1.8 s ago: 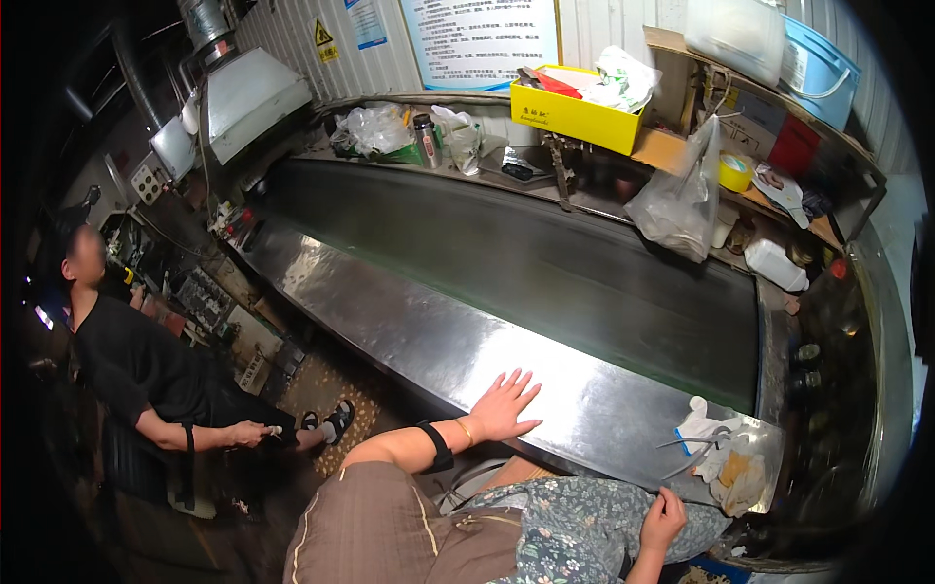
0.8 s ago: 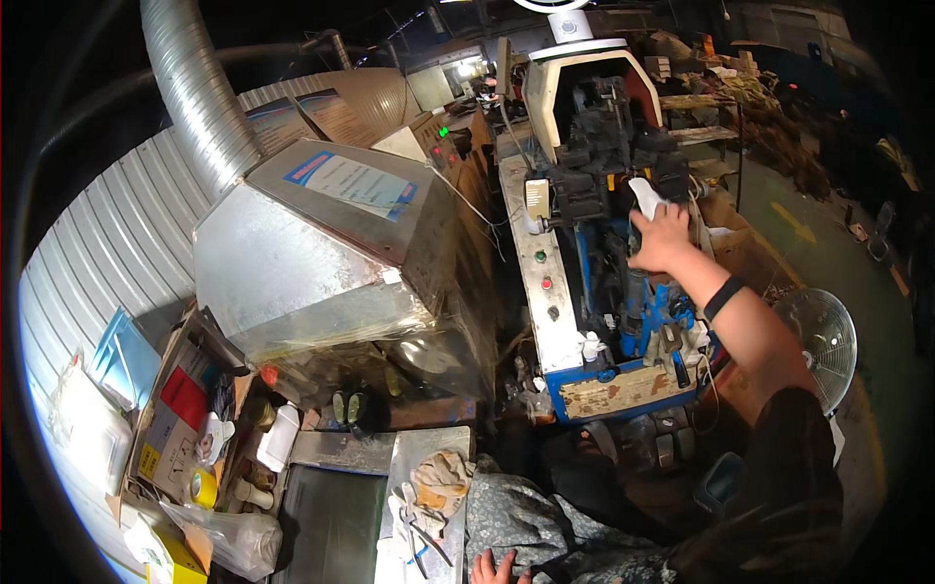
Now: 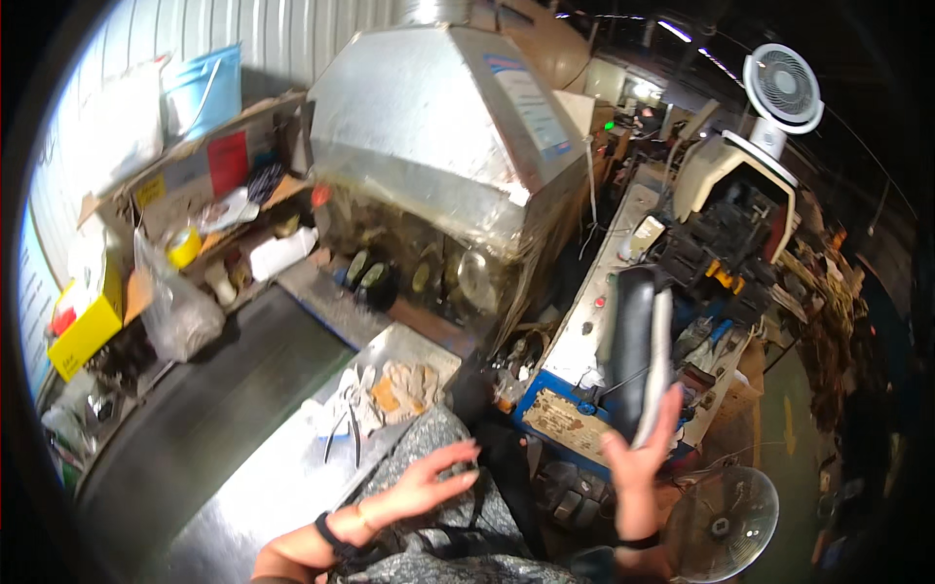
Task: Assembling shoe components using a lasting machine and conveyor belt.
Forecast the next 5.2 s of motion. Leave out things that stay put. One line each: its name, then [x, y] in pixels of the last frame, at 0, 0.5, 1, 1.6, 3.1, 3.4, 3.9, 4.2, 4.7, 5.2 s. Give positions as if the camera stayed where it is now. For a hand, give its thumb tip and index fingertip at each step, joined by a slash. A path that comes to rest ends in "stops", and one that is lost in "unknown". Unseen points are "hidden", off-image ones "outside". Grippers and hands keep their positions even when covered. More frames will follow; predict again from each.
black shoe on last with white insole: [640, 350] [420, 517] [416, 314] [391, 304] stops
black shoe on last with white insole: hidden [176, 513] [176, 513] [176, 513] [365, 522] [371, 479] [408, 482] [400, 477] [365, 494] [376, 472]
left hand: [473, 483]/[478, 452] [414, 523]/[411, 477] [296, 501]/[281, 480] outside/[186, 564] [452, 460]/[433, 426] [404, 434]/[403, 412] [433, 446]/[428, 431] [400, 437]/[419, 426] [393, 441]/[404, 449] [365, 441]/[400, 447]
right hand: [610, 435]/[670, 392] [477, 513]/[452, 494] [418, 339]/[423, 320] [374, 505]/[367, 497] [433, 457]/[431, 435] [459, 468]/[463, 476] [446, 468]/[457, 461] [444, 492]/[450, 474] [424, 453]/[422, 447] [427, 458]/[426, 450]

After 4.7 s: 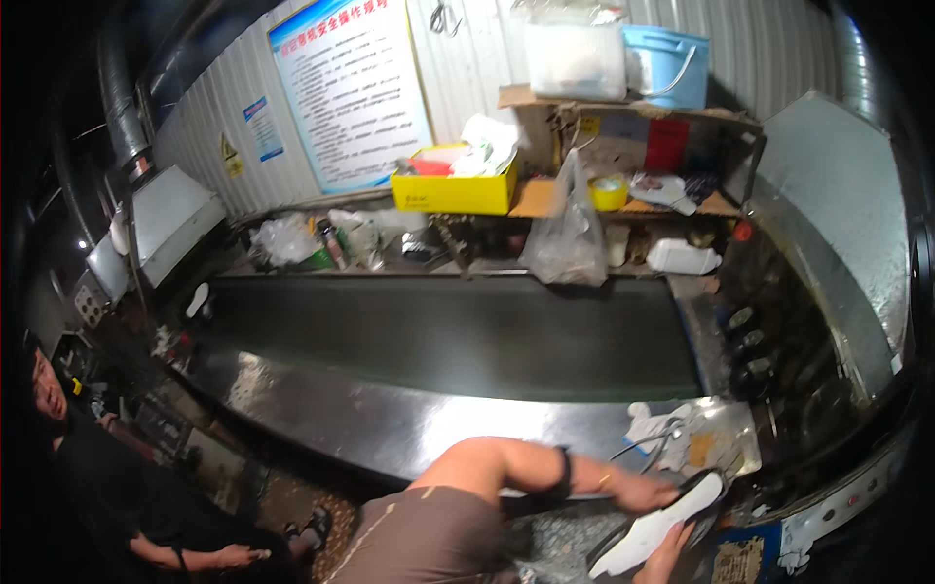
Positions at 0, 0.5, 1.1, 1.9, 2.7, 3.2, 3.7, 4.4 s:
black shoe on last with white insole: [657, 527] [702, 522] hidden hidden hidden hidden hidden hidden
yellow and white patterned towel: [713, 450] [713, 450] [713, 450] [713, 450] [713, 450] [768, 455] [743, 483] [714, 542]
left hand: [685, 493]/[674, 503] [662, 474]/[673, 498] [627, 559]/[646, 547] [632, 556]/[644, 549] [675, 510]/[685, 500] [756, 471]/[765, 454] [757, 490]/[769, 468] [728, 518]/[736, 512]

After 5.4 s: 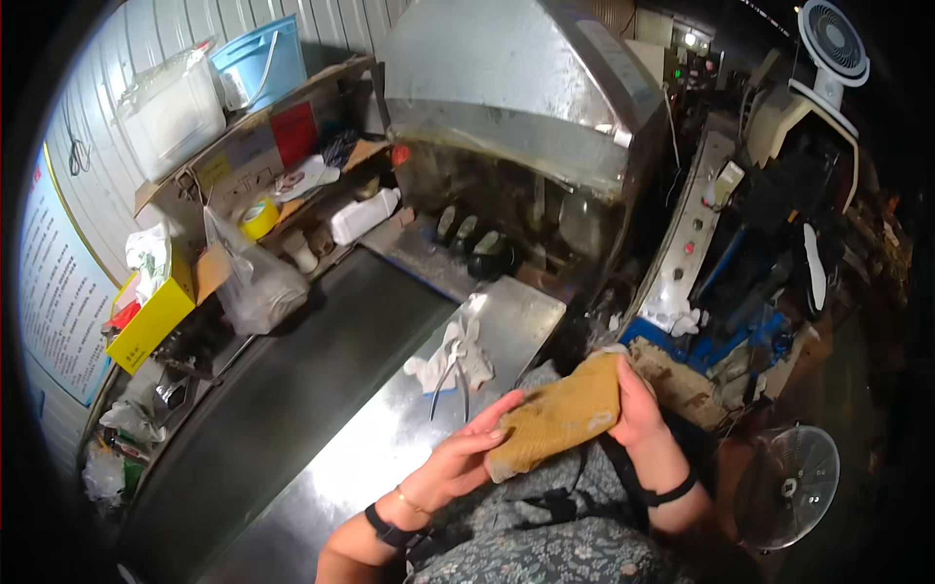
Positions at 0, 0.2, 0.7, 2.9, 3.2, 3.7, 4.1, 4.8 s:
black shoe on last with white insole: [811, 267] [811, 267] [811, 267] [543, 480] [571, 405] [520, 256] stops
yellow and white patterned towel: [560, 415] [527, 413] [517, 413] [499, 338] [499, 338] [499, 338] [497, 337] [508, 403]
left hand: [505, 436]/[515, 392] [476, 414]/[473, 374] [432, 442]/[443, 420] [532, 483]/[533, 437] [439, 418]/[427, 401] [431, 438]/[427, 421] [499, 377]/[500, 363] [503, 333]/[501, 324]
right hand: [618, 365]/[594, 366] [586, 387]/[571, 370] [578, 416]/[555, 382] [594, 484]/[563, 464] [623, 430]/[632, 401] [505, 272]/[534, 254] [543, 368]/[551, 340] [537, 376]/[529, 372]

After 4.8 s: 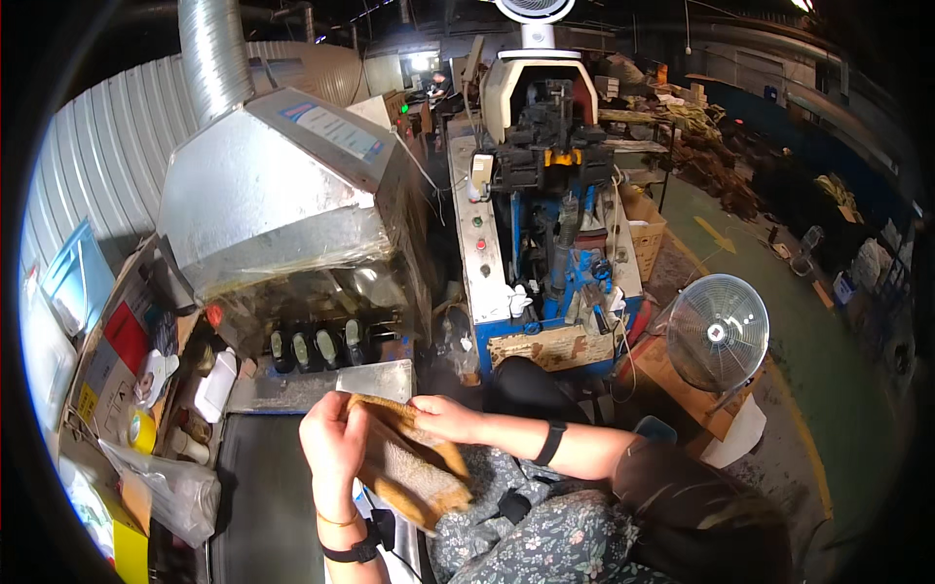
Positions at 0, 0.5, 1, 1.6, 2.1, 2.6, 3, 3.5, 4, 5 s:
yellow and white patterned towel: [408, 457] [452, 388] [462, 366] [515, 345] [507, 404] [463, 393] [511, 405] [543, 401] [488, 388] [505, 439]
left hand: [358, 408]/[353, 403] [349, 394]/[395, 368] [447, 365]/[442, 347] [482, 381]/[499, 353] [473, 395]/[483, 383] [427, 382]/[455, 363] [469, 409]/[476, 397] [389, 470]/[403, 447] [326, 405]/[326, 404] [503, 432]/[500, 426]
right hand: [414, 423]/[408, 425] [499, 328]/[449, 345] [511, 365]/[496, 348] [540, 315]/[532, 304] [563, 349]/[556, 340] [536, 416]/[531, 363] [566, 363]/[558, 371] [655, 303]/[646, 289] [613, 289]/[608, 286] [554, 452]/[537, 412]

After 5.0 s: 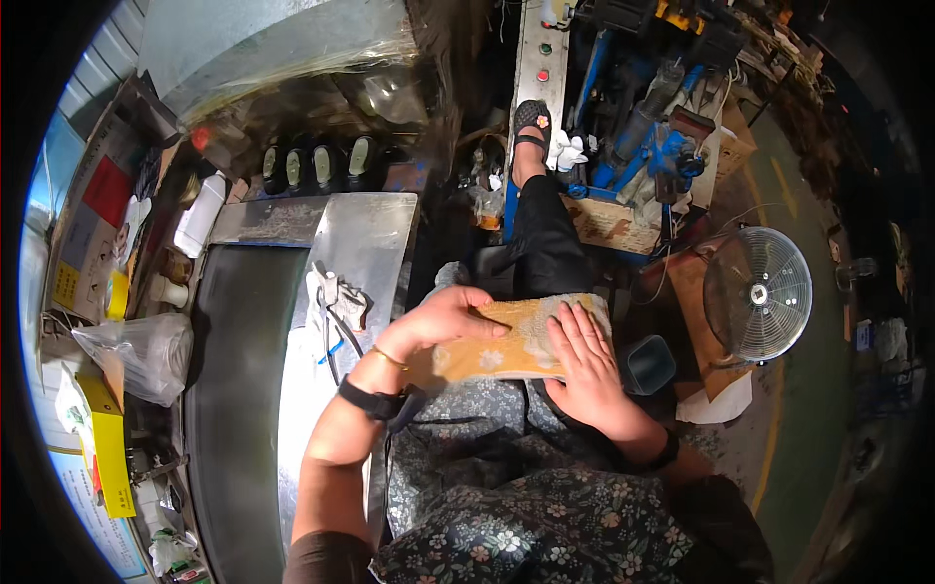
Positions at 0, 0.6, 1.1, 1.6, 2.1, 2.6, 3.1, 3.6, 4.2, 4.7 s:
yellow and white patterned towel: [504, 340] [509, 333] [491, 347] [533, 399] [608, 280] [529, 332] [541, 331] [652, 188] [536, 180] [551, 252]
left hand: [504, 334]/[503, 322] [472, 321]/[498, 290] [404, 231]/[453, 241] [510, 417]/[531, 366] [513, 412]/[537, 362] [483, 267]/[526, 260] [438, 324]/[542, 298] [558, 203]/[550, 202] [559, 249]/[550, 226] [559, 302]/[558, 294]
right hand: [557, 378]/[554, 323] [587, 320]/[572, 272] [489, 400]/[469, 365] [596, 447]/[512, 363] [636, 288]/[646, 213] [517, 425]/[480, 376] [558, 361]/[526, 306] [637, 198]/[641, 181] [529, 219]/[527, 198] [552, 280]/[539, 253]

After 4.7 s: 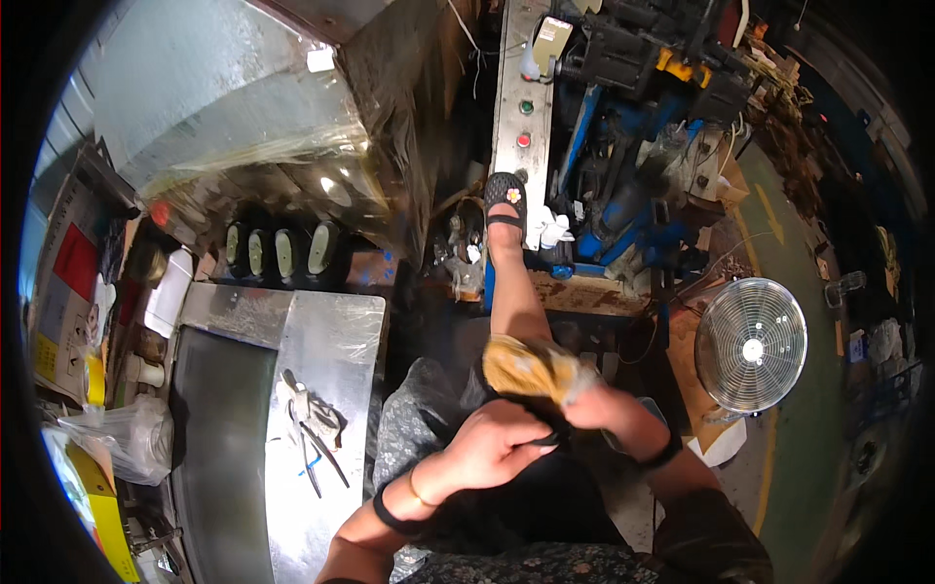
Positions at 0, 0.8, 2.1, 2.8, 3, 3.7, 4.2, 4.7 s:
yellow and white patterned towel: [533, 371] [512, 299] [612, 412] [602, 443] [574, 506] [598, 514] [564, 501] [527, 390]
left hand: [541, 446]/[540, 438] [490, 540]/[498, 535] [561, 520]/[578, 513] [573, 546]/[568, 529] [570, 559]/[569, 541] [562, 565]/[564, 550] [556, 561]/[561, 542] [546, 558]/[549, 541]
right hand: [535, 401]/[520, 373] [511, 315]/[505, 299] [578, 405]/[573, 371] [538, 253]/[520, 257] [574, 474]/[558, 458] [564, 524]/[561, 499] [559, 509]/[558, 478] [531, 403]/[522, 393]

